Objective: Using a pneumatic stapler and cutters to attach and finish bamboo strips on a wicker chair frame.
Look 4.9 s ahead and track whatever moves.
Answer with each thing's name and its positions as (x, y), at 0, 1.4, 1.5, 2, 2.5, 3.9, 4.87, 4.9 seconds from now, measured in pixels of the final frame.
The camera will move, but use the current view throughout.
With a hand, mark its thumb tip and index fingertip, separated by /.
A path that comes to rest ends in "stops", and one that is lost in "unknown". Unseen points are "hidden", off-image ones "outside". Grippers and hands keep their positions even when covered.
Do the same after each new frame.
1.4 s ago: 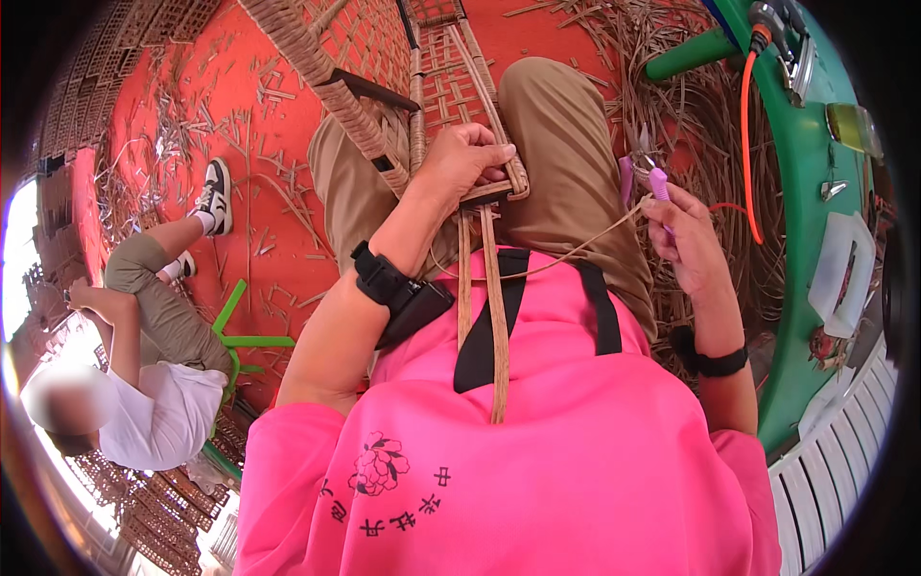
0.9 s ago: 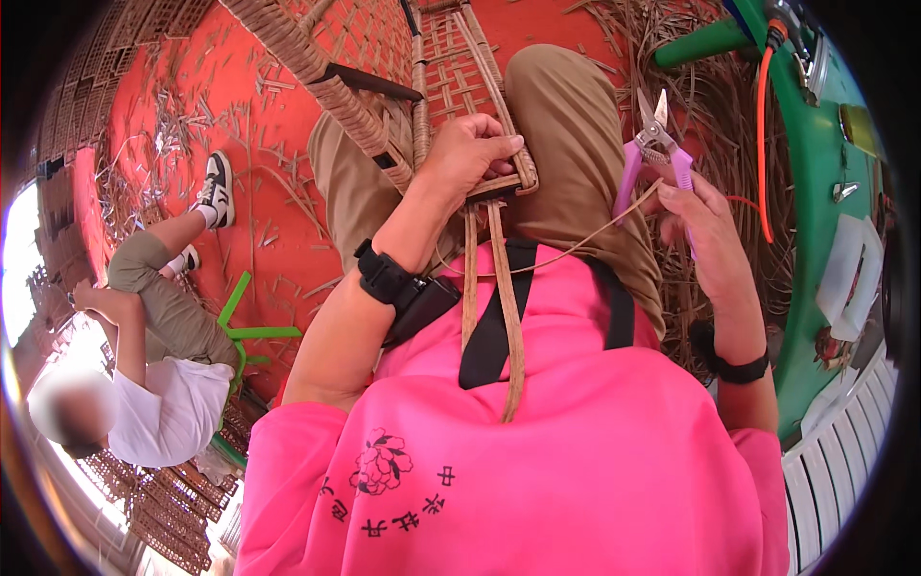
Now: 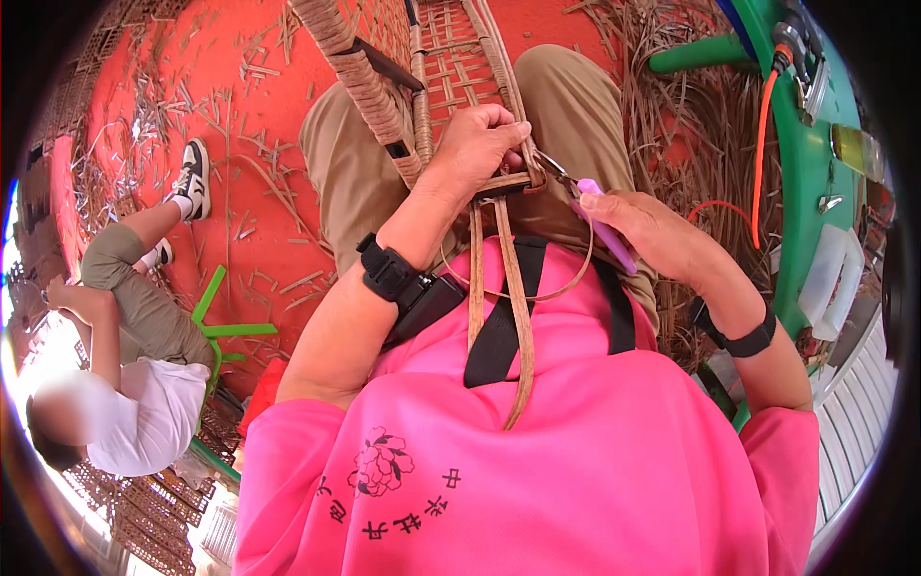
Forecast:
woven wicker chair frame: (420, 60) (430, 77) (430, 76) (436, 76) outside (420, 45) (434, 84) (433, 84)
purple-handled cutters: (578, 189) (572, 186) (569, 183) (557, 173) (837, 128) (816, 132) stops
metal scissors with green cord: (830, 202) (830, 202) (830, 202) (830, 202) (830, 202) (833, 222) (604, 203) (604, 204)
left hand: (530, 126)/(525, 134) (538, 116)/(533, 124) (538, 113)/(534, 121) (531, 86)/(529, 99) (510, 131)/(506, 139) (528, 209)/(538, 191) (539, 218)/(547, 194) (539, 218)/(546, 194)
right hand: (586, 192)/(598, 233) (565, 206)/(611, 214) (565, 204)/(609, 215) (553, 189)/(597, 196) (815, 126)/(825, 125) (822, 233)/(826, 224) (668, 214)/(652, 197) (668, 215)/(651, 197)

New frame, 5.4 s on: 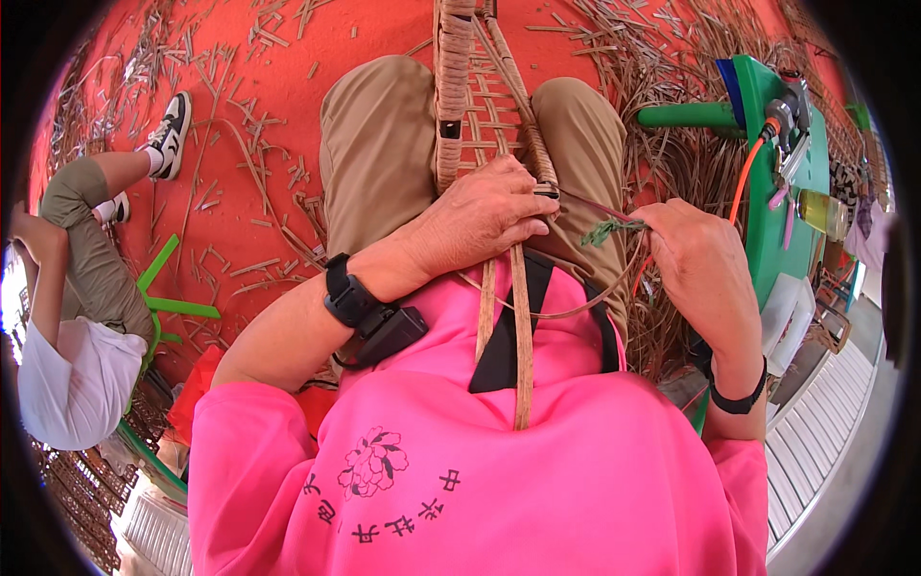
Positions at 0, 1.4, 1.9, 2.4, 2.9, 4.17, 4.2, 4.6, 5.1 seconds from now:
woven wicker chair frame: (472, 84) (474, 84) (475, 79) (455, 72) (465, 52) (472, 47) (473, 47) (468, 49) (462, 48)
metal scissors with green cord: (614, 217) (576, 236) (575, 229) (601, 221) (597, 216) (597, 209) (598, 210) (600, 215) (657, 229)
left hand: (539, 233)/(553, 206) (541, 221)/(548, 203) (544, 212)/(545, 197) (537, 178)/(529, 181) (547, 188)/(536, 171) (536, 188)/(528, 180) (536, 188)/(528, 180) (538, 185)/(526, 177) (532, 190)/(515, 170)
right hand: (656, 230)/(644, 220) (605, 269)/(607, 267) (598, 255)/(601, 251) (625, 233)/(620, 221) (619, 233)/(620, 233) (621, 219)/(610, 209) (622, 218)/(611, 208) (618, 228)/(620, 230) (671, 260)/(668, 238)

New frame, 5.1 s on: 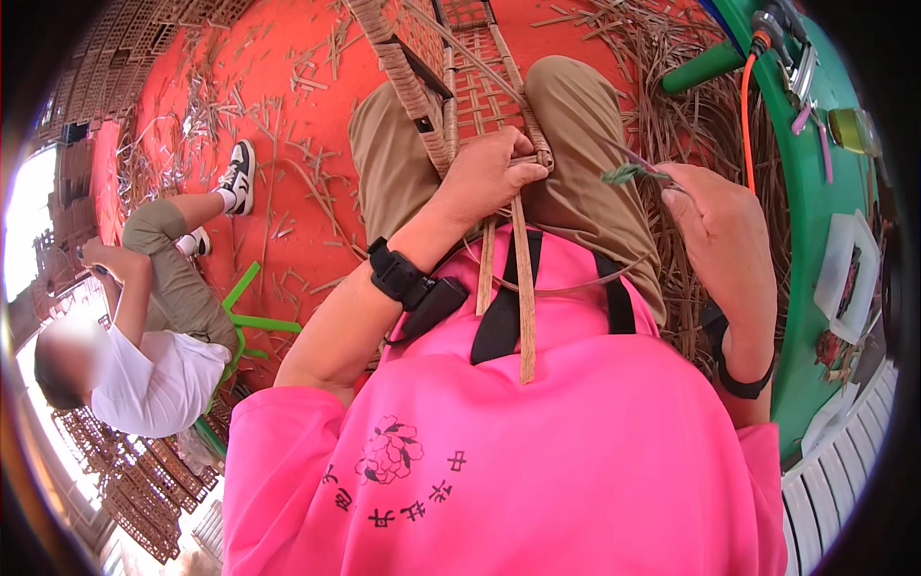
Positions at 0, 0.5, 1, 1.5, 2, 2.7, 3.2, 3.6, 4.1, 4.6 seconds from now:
woven wicker chair frame: (443, 60) (446, 61) (445, 57) outside (427, 14) (431, 31) (439, 41) (447, 54) (450, 37) outside
metal scissors with green cord: (643, 167) (635, 171) (694, 146) (833, 198) (833, 204) (832, 212) stops
left hand: (539, 168)/(525, 154) (553, 164)/(527, 170) (538, 172)/(541, 142) (508, 146)/(515, 131) (539, 131)/(532, 116) (558, 123)/(550, 111) (560, 113)/(542, 108) (547, 109)/(543, 108) (548, 111)/(544, 107) (529, 129)/(532, 82)
right hand: (671, 198)/(665, 178) (655, 196)/(652, 174) (705, 184)/(708, 163) (821, 204)/(837, 202) (823, 195)/(837, 211) (551, 129)/(544, 124) (546, 136)/(543, 121) (546, 134)/(552, 125) (664, 63)/(657, 61) (771, 29)/(790, 36)

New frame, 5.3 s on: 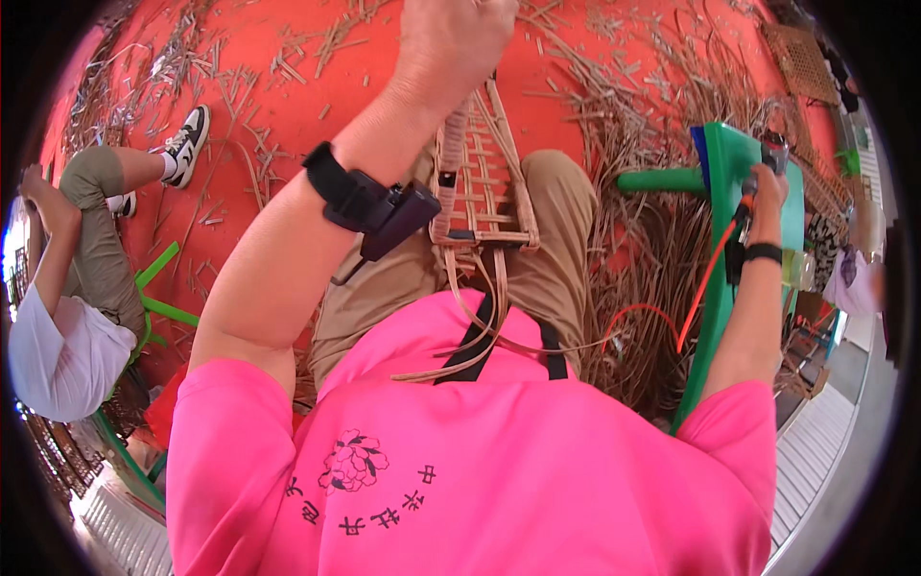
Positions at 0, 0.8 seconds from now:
woven wicker chair frame: (469, 130) (465, 153)
gray pneumatic stapler with orange hose: (770, 170) (617, 273)
right hand: (755, 160)/(761, 161) (639, 257)/(646, 259)

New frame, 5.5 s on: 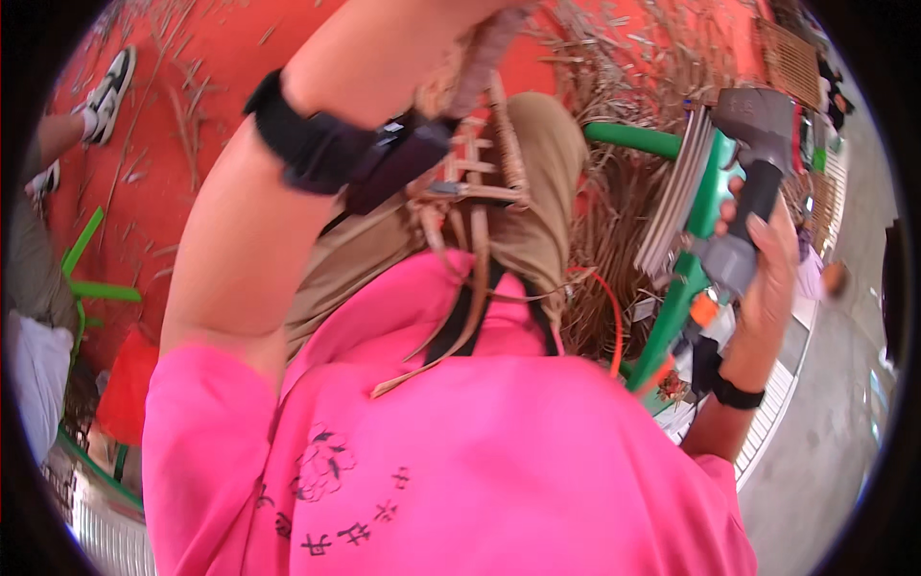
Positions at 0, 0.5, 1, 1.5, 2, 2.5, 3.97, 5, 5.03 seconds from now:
woven wicker chair frame: hidden (488, 84) (472, 92) (460, 95) (505, 4) outside (483, 47) (473, 72) (472, 72)
metal scissors with green cord: hidden hidden (704, 289) (704, 289) (704, 289) hidden (588, 257) (593, 211) (593, 210)
gray pneumatic stapler with orange hose: (734, 187) (738, 160) stops
right hand: (749, 206)/(737, 171) (727, 147)/(748, 150) (519, 224)/(518, 182) (509, 215)/(508, 160) (598, 186)/(622, 150) (676, 266)/(678, 271) (593, 261)/(600, 225) (606, 231)/(602, 213) (607, 229)/(602, 212)

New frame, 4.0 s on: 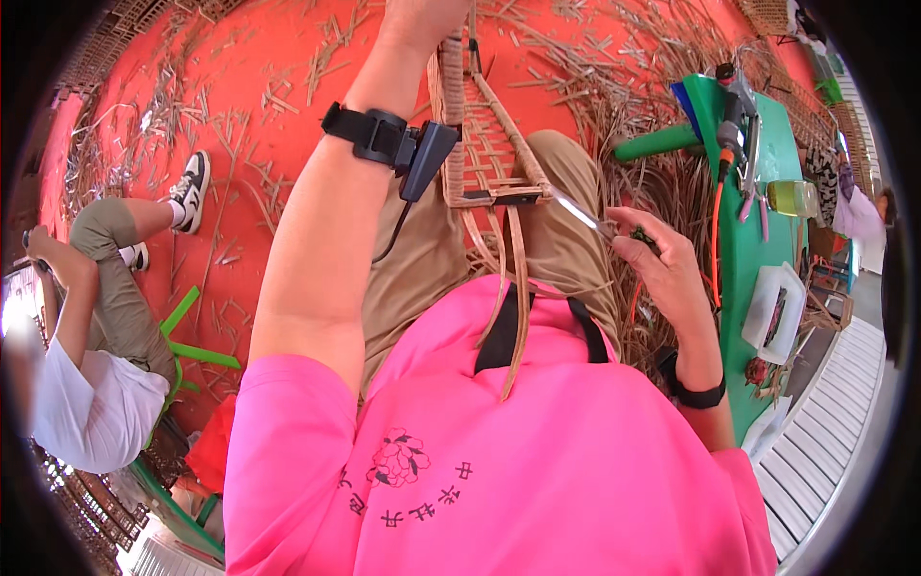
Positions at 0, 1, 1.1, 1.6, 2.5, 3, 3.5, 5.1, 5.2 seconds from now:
woven wicker chair frame: (472, 98) (472, 117) (472, 117) (475, 121) (478, 121) (476, 121) (475, 123) stops
metal scissors with green cord: (604, 229) (601, 194) (601, 194) (595, 186) (585, 226) (600, 213) (597, 201) (596, 212) (598, 215)
right hand: (620, 240)/(618, 209) (625, 212)/(623, 201) (625, 210)/(623, 201) (631, 206)/(627, 201) (599, 241)/(605, 233) (618, 230)/(619, 223) (624, 224)/(615, 217) (611, 234)/(601, 202) (617, 241)/(607, 207)

